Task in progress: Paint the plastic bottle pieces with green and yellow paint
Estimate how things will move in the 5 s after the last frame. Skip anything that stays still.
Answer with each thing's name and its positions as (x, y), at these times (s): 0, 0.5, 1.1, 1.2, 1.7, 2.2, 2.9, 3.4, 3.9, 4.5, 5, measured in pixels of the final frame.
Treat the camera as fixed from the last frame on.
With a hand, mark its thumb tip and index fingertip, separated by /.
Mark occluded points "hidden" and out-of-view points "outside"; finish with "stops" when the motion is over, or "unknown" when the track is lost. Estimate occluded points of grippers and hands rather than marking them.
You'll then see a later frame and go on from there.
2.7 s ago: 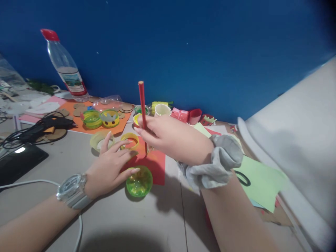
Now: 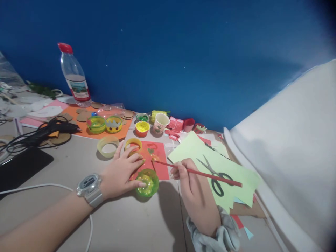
red paintbrush: (197, 172) (244, 167) (198, 166) (198, 165) (194, 168) (206, 157) (211, 166) (216, 167) (190, 164) (198, 167) (197, 167)
left hand: (148, 185)/(146, 164) (148, 185)/(146, 162) (149, 191)/(147, 162) (149, 190)/(147, 162) (149, 190)/(146, 162) (147, 189)/(146, 163) (144, 184)/(141, 167) (152, 209)/(147, 159) (144, 191)/(138, 159) (146, 182)/(138, 167) (147, 181)/(138, 171)
right hand: (181, 164)/(177, 174) (235, 156)/(219, 160) (187, 157)/(182, 160) (186, 158)/(182, 162) (184, 161)/(177, 164) (213, 151)/(201, 157) (199, 153)/(192, 152) (201, 158)/(191, 162) (182, 159)/(173, 163) (183, 163)/(175, 166) (181, 162)/(177, 175)

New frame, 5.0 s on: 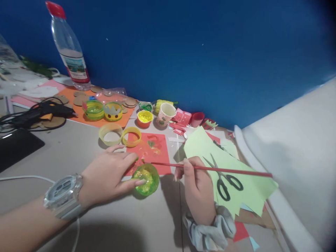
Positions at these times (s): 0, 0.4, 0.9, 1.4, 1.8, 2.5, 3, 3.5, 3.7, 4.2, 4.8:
red paintbrush: (207, 169) (208, 171) (214, 170) (213, 164) (226, 165) (224, 185) (233, 180) (231, 163) (230, 161) (234, 177) (269, 141)
green-painted plastic bottle bottom: (145, 180) (146, 181) (145, 181) (145, 180) (145, 181) (145, 186) (142, 191) (142, 185) stops
left hand: (144, 179)/(135, 165) (146, 187)/(136, 166) (145, 192)/(136, 166) (144, 188)/(138, 165) (144, 188)/(139, 166) (144, 191)/(139, 164) (145, 190)/(139, 165) (137, 176)/(139, 156) (141, 176)/(139, 159) (142, 182)/(140, 163) (123, 157)/(128, 145)
right hand: (186, 160)/(180, 175) (187, 162)/(179, 173) (192, 160)/(185, 168) (195, 155)/(186, 169) (200, 156)/(191, 168) (188, 167)/(181, 171) (200, 166)/(189, 176) (218, 153)/(208, 165) (209, 155)/(205, 169) (206, 164)/(196, 170) (235, 120)/(216, 125)

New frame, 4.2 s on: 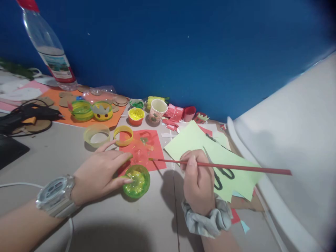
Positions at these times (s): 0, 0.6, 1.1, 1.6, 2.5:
red paintbrush: (219, 166) (247, 128) (175, 13) (188, 35) (146, 78)
green-painted plastic bottle bottom: (136, 182) (136, 182) (136, 182) (136, 189) hidden
left hand: (133, 179)/(131, 161) (112, 156)/(115, 144) (111, 157)/(116, 142) (138, 221)/(151, 171) unknown
right hand: (194, 156)/(185, 163) (216, 111)/(201, 117) (158, 8)/(159, 48) (184, 31)/(178, 49) (142, 76)/(145, 86)

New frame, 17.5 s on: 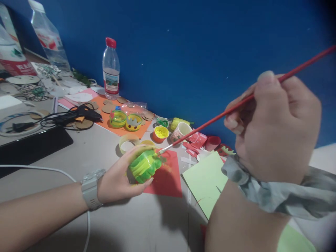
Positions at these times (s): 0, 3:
red paintbrush: (246, 100) (195, 164)
green-painted plastic bottle bottom: (146, 166) (154, 208)
left hand: (150, 180)/(154, 148) (147, 229)/(173, 195)
right hand: (261, 77)/(245, 102) (205, 163)/(199, 167)

